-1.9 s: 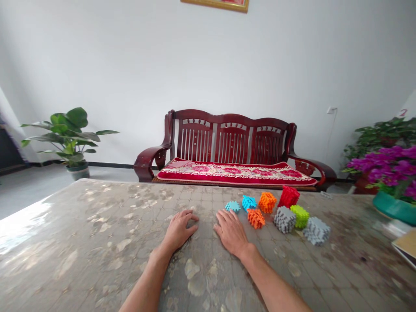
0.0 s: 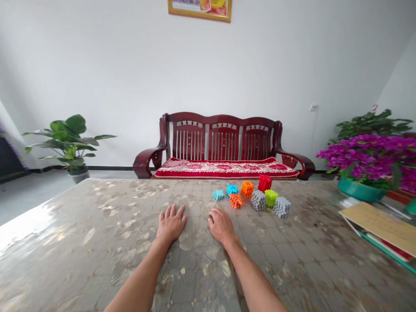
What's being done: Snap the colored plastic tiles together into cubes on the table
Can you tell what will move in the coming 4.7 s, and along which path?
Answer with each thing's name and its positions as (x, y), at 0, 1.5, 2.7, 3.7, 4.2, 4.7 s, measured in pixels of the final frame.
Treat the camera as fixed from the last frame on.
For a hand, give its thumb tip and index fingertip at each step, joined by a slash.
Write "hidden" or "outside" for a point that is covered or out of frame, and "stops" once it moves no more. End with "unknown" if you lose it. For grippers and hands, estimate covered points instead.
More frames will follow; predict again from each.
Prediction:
dark orange tile cube: (236, 201) (212, 205) (200, 210) (195, 218) stops
pale blue tile piece: (218, 195) (218, 195) (218, 195) (217, 195) (216, 195) (205, 199)
left hand: (184, 216)/(183, 206) (184, 213)/(186, 205) (189, 217)/(193, 216) (187, 209)/(190, 201) (187, 210)/(192, 209) (183, 206)/(187, 202)
right hand: (211, 218)/(207, 216) (217, 210)/(213, 199) (210, 205)/(210, 196) (217, 203)/(216, 192) (215, 197)/(213, 191) (203, 202)/(201, 195)

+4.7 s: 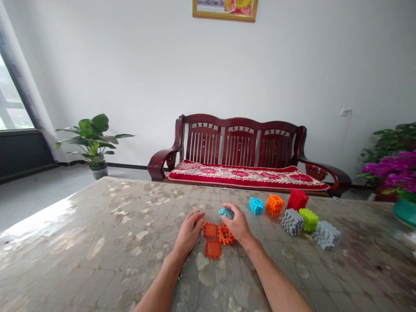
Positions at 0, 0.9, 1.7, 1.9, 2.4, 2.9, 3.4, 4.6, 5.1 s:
pale blue tile piece: (225, 212) (220, 223) (214, 230) stops
bright blue tile cube: (257, 206) (257, 206) (254, 204) (253, 203) (227, 209) (220, 216) (226, 217) (246, 218) (246, 218)
dark gray tile cube: (292, 223) (292, 223) (292, 223) (292, 223) (292, 223) (292, 223) (292, 223) (284, 219) (221, 221)
right hand: (224, 217)/(222, 208) (235, 209)/(228, 208) (250, 207)/(257, 194) (251, 207)/(254, 196) (225, 213)/(224, 200) (225, 210)/(224, 200) (243, 221)/(240, 208) (281, 224)/(281, 209) (236, 230)/(219, 213)

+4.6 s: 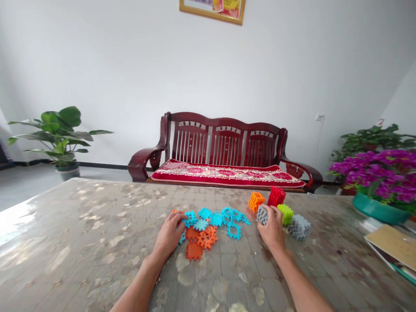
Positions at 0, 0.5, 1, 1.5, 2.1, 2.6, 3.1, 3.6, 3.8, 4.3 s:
dark gray tile cube: (264, 215) (203, 220) (199, 220) (212, 218) (220, 223) (220, 223) (210, 227) (216, 228) stops
left hand: (182, 222)/(187, 220) (179, 216)/(184, 213) (192, 229)/(196, 214) (188, 225)/(192, 219) (197, 227)/(209, 214) (188, 206)/(194, 205) (162, 212)/(168, 209) (168, 214)/(170, 210) (166, 216)/(167, 210) (168, 217)/(170, 212)
right hand: (261, 220)/(261, 206) (218, 228)/(201, 213) (215, 222)/(203, 212) (231, 219)/(226, 214) (230, 217)/(228, 214) (225, 214)/(223, 213) (215, 226)/(207, 223) (247, 208)/(253, 196) (250, 205)/(261, 193) (250, 205)/(254, 193)

